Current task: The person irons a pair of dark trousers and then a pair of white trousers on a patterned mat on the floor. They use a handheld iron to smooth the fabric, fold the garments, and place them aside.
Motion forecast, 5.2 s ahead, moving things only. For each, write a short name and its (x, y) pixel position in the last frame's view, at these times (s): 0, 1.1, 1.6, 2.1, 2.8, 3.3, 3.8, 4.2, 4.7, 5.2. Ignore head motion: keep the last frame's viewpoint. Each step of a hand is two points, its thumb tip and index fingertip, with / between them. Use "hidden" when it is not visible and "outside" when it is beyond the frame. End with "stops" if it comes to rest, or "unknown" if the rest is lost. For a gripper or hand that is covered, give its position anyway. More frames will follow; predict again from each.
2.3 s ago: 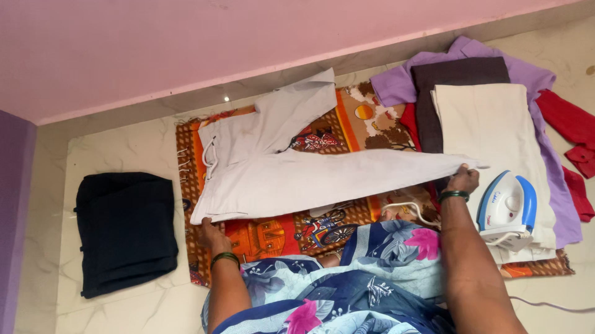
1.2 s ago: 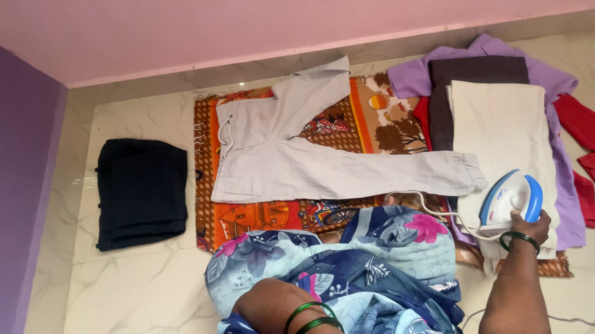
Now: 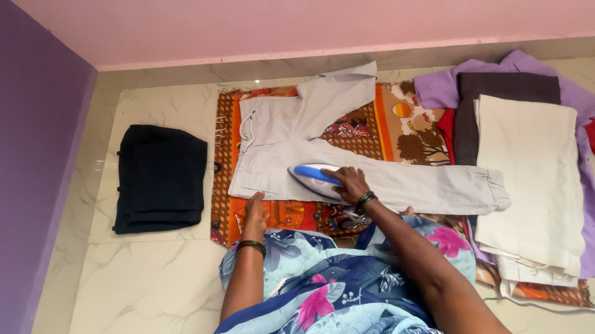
blue and white iron: (321, 180) (283, 174) (292, 173) (327, 173) (350, 180) (354, 176) (388, 181) (419, 183) (449, 185) (478, 188)
left hand: (264, 192)/(260, 190) (253, 186)/(255, 191) stops
right hand: (334, 188)/(323, 170) (301, 179)/(289, 161) (304, 184)/(293, 161) (335, 186)/(332, 161) (350, 193)/(354, 171) (357, 189)/(358, 166) (390, 192)/(391, 165) (422, 192)/(420, 166) (449, 196)/(447, 171) (471, 200)/(481, 174)

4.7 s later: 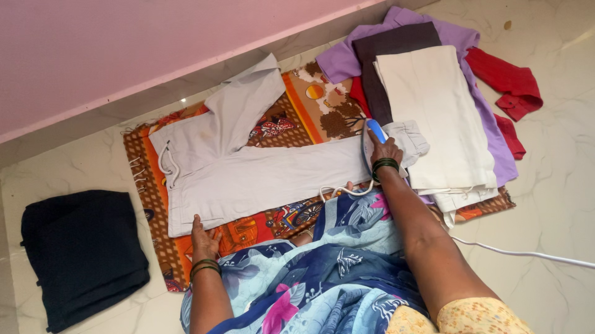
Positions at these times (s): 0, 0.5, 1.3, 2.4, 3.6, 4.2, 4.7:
white drawstring trousers: (263, 173) (263, 173) (263, 173) (258, 176) (254, 214) (257, 215) (260, 215)
blue and white iron: (376, 144) (399, 138) (422, 151) (465, 189) stops
left hand: (195, 213)/(199, 222) (196, 213)/(199, 222) (193, 214)/(198, 222) (182, 217)/(186, 221) (234, 199)/(225, 190) (245, 193)/(233, 183) (203, 202)/(179, 190)
right hand: (380, 152)/(371, 131) (399, 149)/(398, 124) (423, 162)/(427, 135) (323, 194)/(317, 183) (318, 202)/(317, 197) (317, 196)/(317, 193) (318, 193)/(318, 189)

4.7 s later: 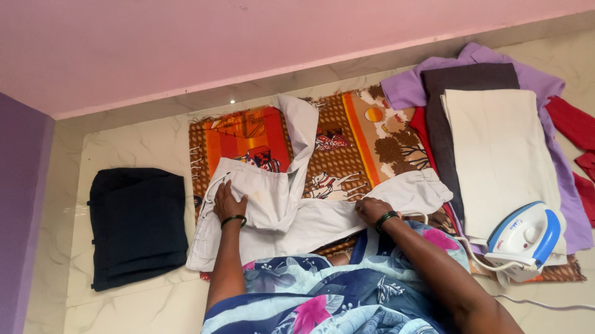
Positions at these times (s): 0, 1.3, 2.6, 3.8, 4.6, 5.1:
white drawstring trousers: (297, 221) (291, 220) (273, 210) (277, 187) (283, 179) (284, 182)
left hand: (247, 197)/(229, 182) (202, 203)/(190, 200) (172, 251)/(158, 239) (221, 232)/(208, 223) (214, 190)/(187, 185) (229, 202)/(201, 187)
right hand: (359, 212)/(358, 208) (360, 210)/(360, 207) (337, 171)/(339, 161) (368, 196)/(368, 162) (466, 135)/(485, 140) (392, 174)/(397, 165)

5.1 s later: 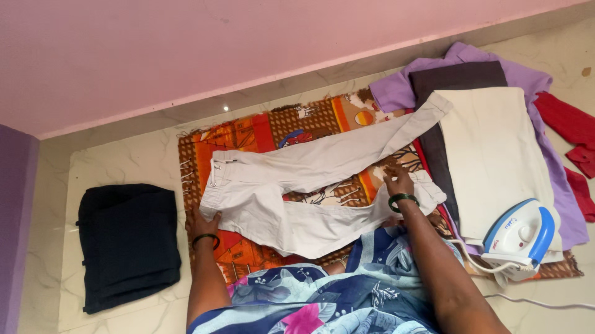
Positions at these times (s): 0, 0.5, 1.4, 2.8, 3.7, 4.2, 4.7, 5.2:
white drawstring trousers: (277, 188) (275, 192) (288, 195) (291, 178) (298, 171) (289, 177) stops
blue and white iron: (520, 237) (520, 237) (520, 237) (520, 237) (520, 237) (510, 215) (522, 213) (363, 124)
left hand: (222, 213)/(191, 200) (212, 203)/(197, 198) (229, 196)/(204, 193) (249, 222)/(232, 209) (246, 220)/(230, 210) (223, 235)/(208, 231) (198, 244)/(199, 251) (227, 237)/(215, 230)
right hand: (384, 175)/(389, 166) (376, 184)/(377, 177) (373, 190)/(375, 181) (381, 133)/(395, 116) (457, 136)/(460, 138) (499, 207)/(546, 201) (523, 227)/(564, 207) (379, 137)/(374, 110)

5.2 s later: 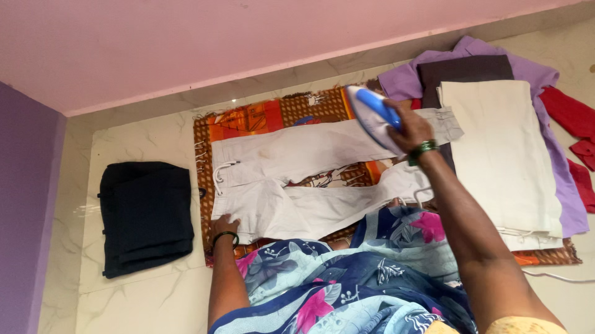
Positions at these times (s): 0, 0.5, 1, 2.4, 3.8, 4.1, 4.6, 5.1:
blue and white iron: (377, 118) (263, 189) (262, 182) (281, 153) (438, 134) (465, 146) (498, 176) (502, 178)
left hand: (239, 220)/(227, 213) (242, 225)/(226, 220) (244, 233)/(227, 220) (244, 233)/(228, 222) (242, 233)/(224, 224) (243, 233)/(224, 224) (226, 228)/(206, 223) (219, 221)/(211, 226)
right hand: (392, 130)/(388, 104) (271, 191)/(262, 171) (274, 194)/(261, 176) (288, 167)/(280, 146) (437, 150)/(432, 128) (466, 157)/(479, 138) (500, 181)/(530, 168) (401, 182)/(404, 171)

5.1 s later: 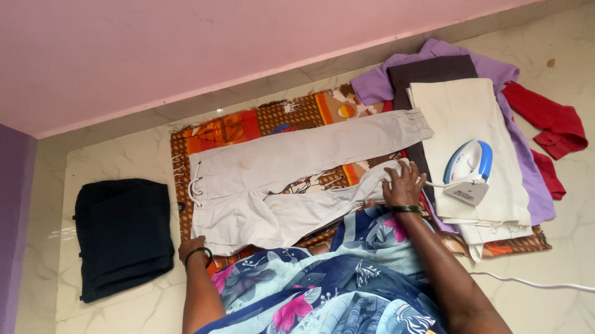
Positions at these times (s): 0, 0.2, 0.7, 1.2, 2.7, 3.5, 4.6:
white drawstring trousers: (279, 179) (280, 181) (308, 169) (305, 181) (280, 248) (269, 140) (278, 172)
left hand: (204, 235)/(196, 241) (211, 219)/(201, 219) (315, 225)/(311, 208) (290, 262)/(300, 244) outside/(201, 294) (132, 150)/(128, 140) (209, 223)/(200, 222)
right hand: (384, 183)/(387, 172) (366, 189)/(365, 174) (321, 232)/(319, 195) (346, 208)/(337, 193) (350, 206)/(332, 181) (389, 93)/(381, 91) (362, 177)/(365, 163)

